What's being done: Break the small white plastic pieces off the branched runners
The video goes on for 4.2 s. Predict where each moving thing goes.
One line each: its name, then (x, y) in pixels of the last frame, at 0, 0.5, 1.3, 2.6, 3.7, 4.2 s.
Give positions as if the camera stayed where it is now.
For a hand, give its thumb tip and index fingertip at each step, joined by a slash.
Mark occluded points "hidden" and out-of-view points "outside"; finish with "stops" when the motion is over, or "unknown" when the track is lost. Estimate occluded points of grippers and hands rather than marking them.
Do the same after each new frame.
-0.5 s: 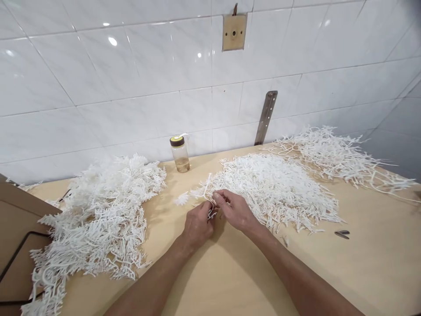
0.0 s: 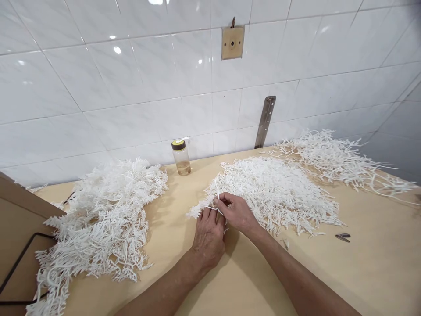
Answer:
white branched plastic runner: (212, 201) (215, 199) (207, 204) (202, 226) (199, 225) (202, 227)
left hand: (216, 230)/(227, 218) (225, 223)/(222, 199) (207, 204)/(210, 205) (195, 193)/(193, 199) (200, 198)/(198, 200) (204, 200)/(198, 201)
right hand: (216, 200)/(216, 206) (218, 195)/(215, 197) (210, 201)/(207, 203) (204, 229)/(194, 216) (204, 212)/(202, 212) (205, 206)/(207, 215)

